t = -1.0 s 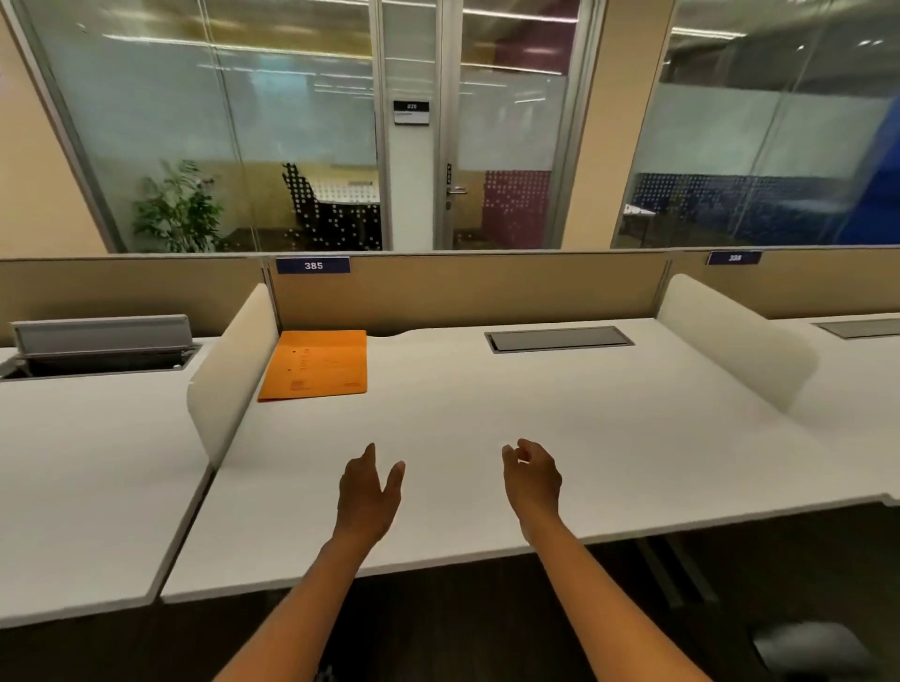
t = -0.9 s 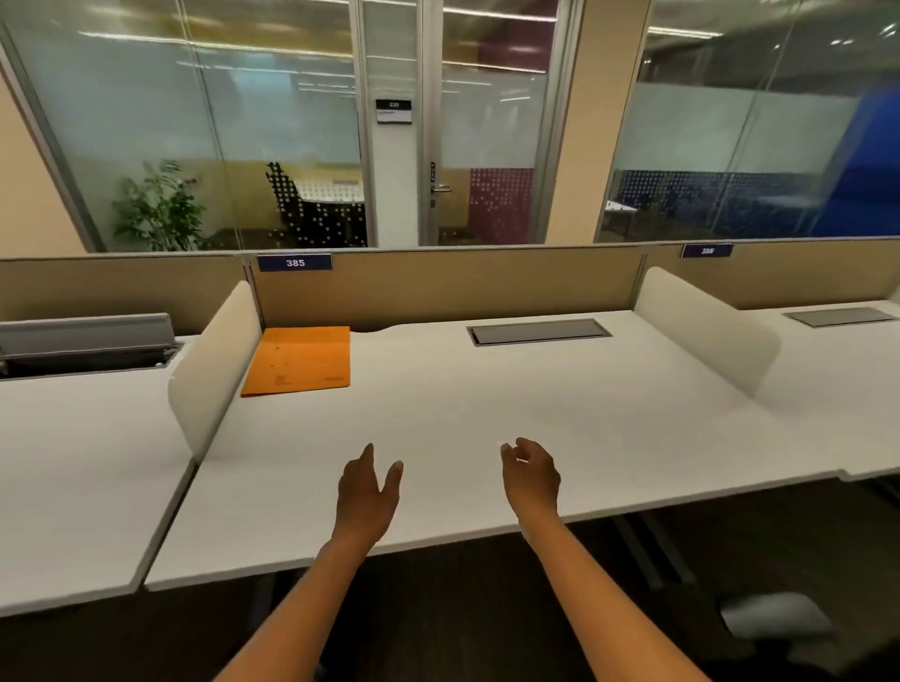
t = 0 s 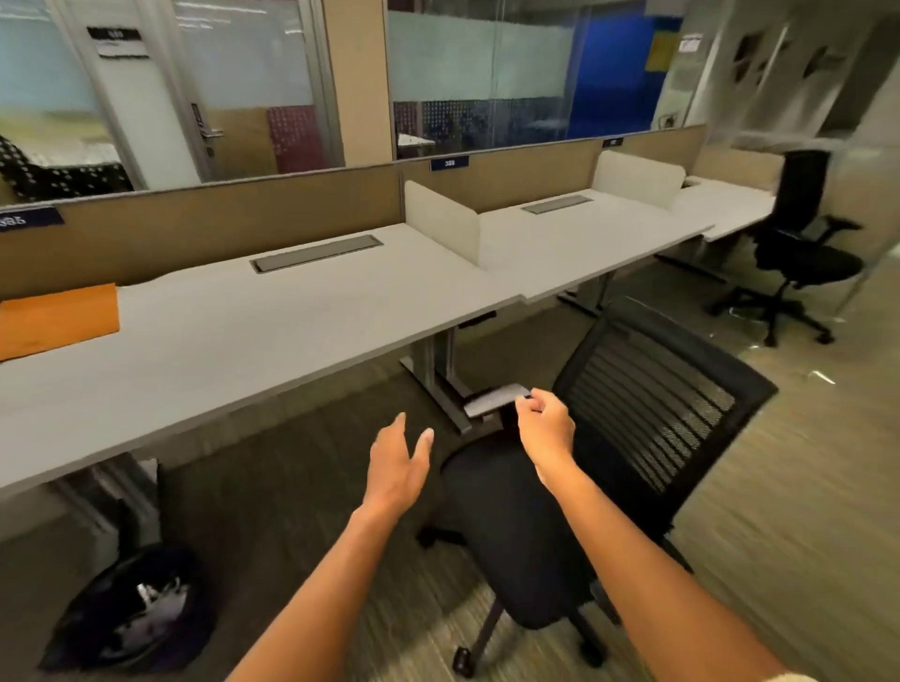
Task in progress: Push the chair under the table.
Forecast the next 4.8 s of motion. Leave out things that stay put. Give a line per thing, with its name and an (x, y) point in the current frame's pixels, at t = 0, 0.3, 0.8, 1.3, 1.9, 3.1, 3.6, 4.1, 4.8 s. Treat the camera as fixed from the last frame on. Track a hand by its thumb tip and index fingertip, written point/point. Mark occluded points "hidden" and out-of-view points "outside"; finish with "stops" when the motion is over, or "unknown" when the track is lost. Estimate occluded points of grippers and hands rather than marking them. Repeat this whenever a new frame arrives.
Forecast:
black mesh-back office chair: (591, 478) (591, 478) (591, 478) (664, 422) (657, 419) (569, 459) (505, 472) (453, 476) (384, 407)
left hand: (427, 431)/(398, 414) (506, 487)/(473, 464) (662, 486)/(620, 458) (776, 397)/(717, 386) (758, 401)/(724, 363) (647, 464)/(580, 434) (518, 474)/(477, 498) (467, 467)/(437, 511) (368, 413)/(334, 441)
right hand: (523, 398)/(532, 392) (637, 447)/(647, 438) (781, 430)/(789, 419) (753, 349)/(755, 345) (722, 349)/(720, 346) (609, 427)/(604, 428) (548, 433)/(519, 415) (496, 437)/(514, 426) (413, 396)/(435, 394)

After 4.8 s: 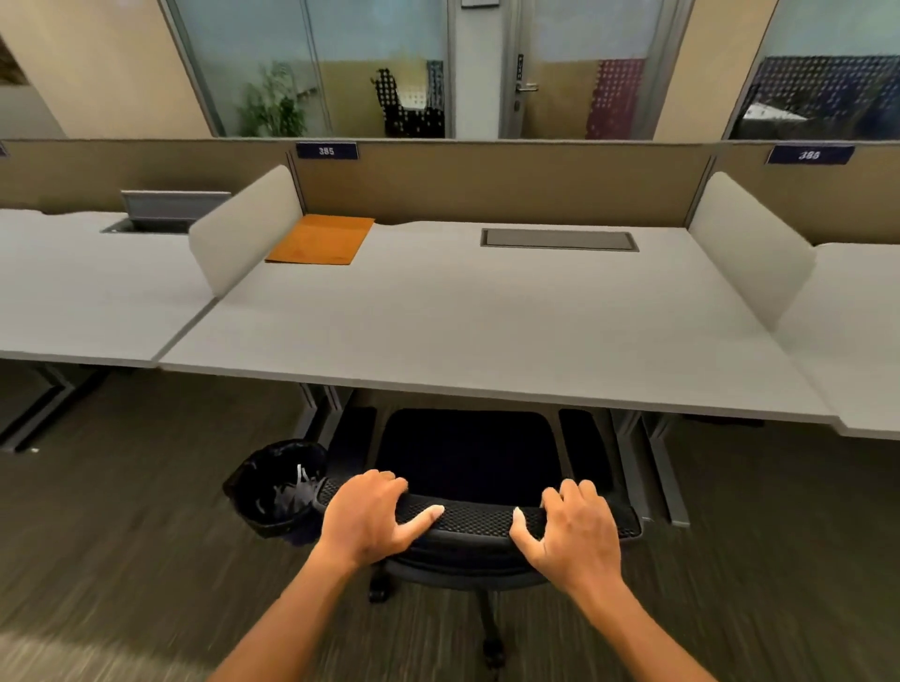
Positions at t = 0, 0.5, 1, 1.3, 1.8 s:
black mesh-back office chair: (471, 506) (478, 437) (479, 413) (478, 412) (476, 421)
left hand: (440, 508)/(393, 509) (444, 404)/(412, 416) (444, 373)/(419, 383) (443, 375)/(419, 385) (440, 395)/(417, 372)
right hand: (519, 516)/(556, 530) (515, 418)/(541, 425) (516, 385)/(538, 391) (516, 385)/(538, 390) (508, 402)/(519, 397)

